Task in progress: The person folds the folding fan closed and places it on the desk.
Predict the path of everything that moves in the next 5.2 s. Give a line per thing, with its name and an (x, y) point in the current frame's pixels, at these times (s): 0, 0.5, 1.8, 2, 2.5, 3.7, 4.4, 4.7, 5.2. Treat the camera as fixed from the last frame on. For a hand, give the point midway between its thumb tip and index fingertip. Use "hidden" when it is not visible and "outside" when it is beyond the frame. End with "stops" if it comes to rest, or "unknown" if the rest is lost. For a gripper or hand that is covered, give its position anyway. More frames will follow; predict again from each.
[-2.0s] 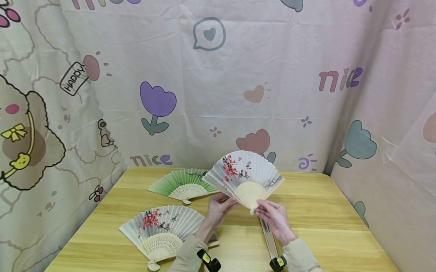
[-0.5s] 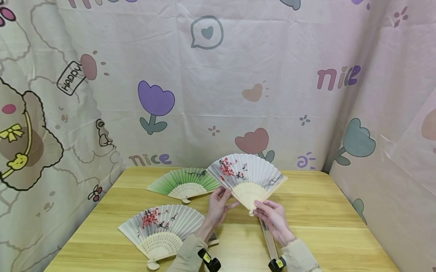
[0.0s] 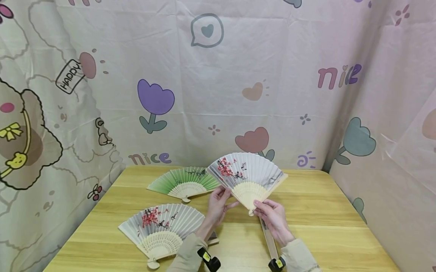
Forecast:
white folding fan with red blossoms: (248, 180) (246, 180) (245, 182) (245, 183) (246, 184) (244, 186) stops

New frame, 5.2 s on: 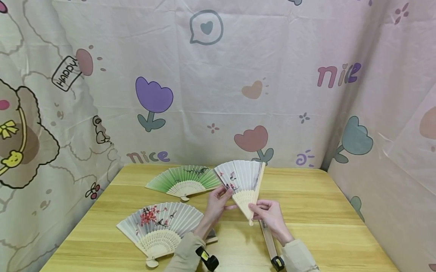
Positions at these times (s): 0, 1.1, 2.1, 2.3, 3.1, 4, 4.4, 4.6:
white folding fan with red blossoms: (242, 187) (241, 188) (241, 191) (239, 192) (238, 193) (235, 196) stops
right hand: (246, 208) (245, 209) (243, 210) (242, 210) (241, 214) (240, 220) stops

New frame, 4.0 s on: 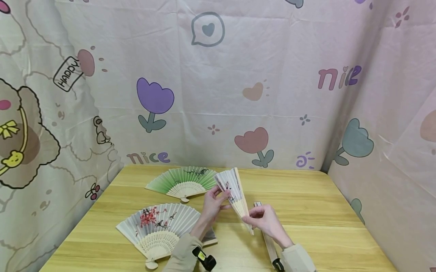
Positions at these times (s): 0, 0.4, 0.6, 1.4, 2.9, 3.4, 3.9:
white folding fan with red blossoms: (236, 197) (236, 198) (236, 198) (235, 201) (236, 204) (237, 206) (239, 209)
left hand: (225, 190) (226, 191) (226, 191) (227, 194) (229, 195) (230, 196) (233, 198)

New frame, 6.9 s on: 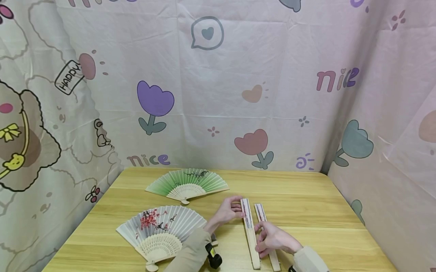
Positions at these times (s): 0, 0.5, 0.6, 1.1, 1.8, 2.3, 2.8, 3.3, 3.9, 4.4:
left hand: (240, 210) (240, 211) (240, 212) (241, 213) (240, 213) (238, 212) (235, 207) (211, 213) (146, 223) (130, 231)
right hand: (251, 245) (252, 245) (252, 245) (254, 245) (254, 245) (252, 241) (243, 231) (222, 229) (205, 237) (205, 237)

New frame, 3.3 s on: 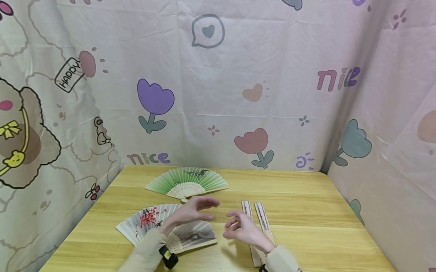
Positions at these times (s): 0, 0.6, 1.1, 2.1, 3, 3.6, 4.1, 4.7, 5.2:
white folding fan with red blossoms: (162, 231) (162, 231) (162, 231) (161, 234) (161, 227) (164, 214) (178, 203) (200, 192) (210, 189)
left hand: (211, 212) (146, 221) (129, 229) (126, 228) (122, 217) (119, 205) (128, 200) (150, 193) (165, 188)
right hand: (221, 228) (205, 235) (204, 236) (201, 240) (202, 236) (208, 222) (214, 211) (207, 216) (212, 212)

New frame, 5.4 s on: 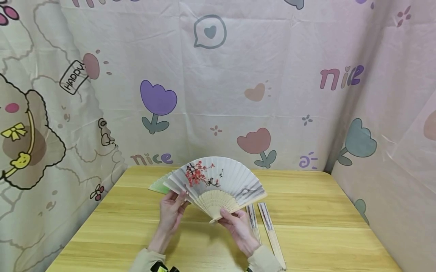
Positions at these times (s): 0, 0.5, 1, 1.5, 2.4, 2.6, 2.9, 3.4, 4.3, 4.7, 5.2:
white folding fan with red blossoms: (215, 188) (219, 188) (220, 190) (221, 190) (221, 192) (221, 193) (222, 193) (221, 194) stops
left hand: (178, 189) (190, 196) (196, 199) (196, 198) (198, 200) (199, 200) (198, 199) (199, 201) (200, 202) stops
right hand: (216, 211) (220, 210) (220, 212) (221, 213) (227, 211) (227, 211) (227, 212) (227, 212) (226, 212) (225, 214) (222, 216)

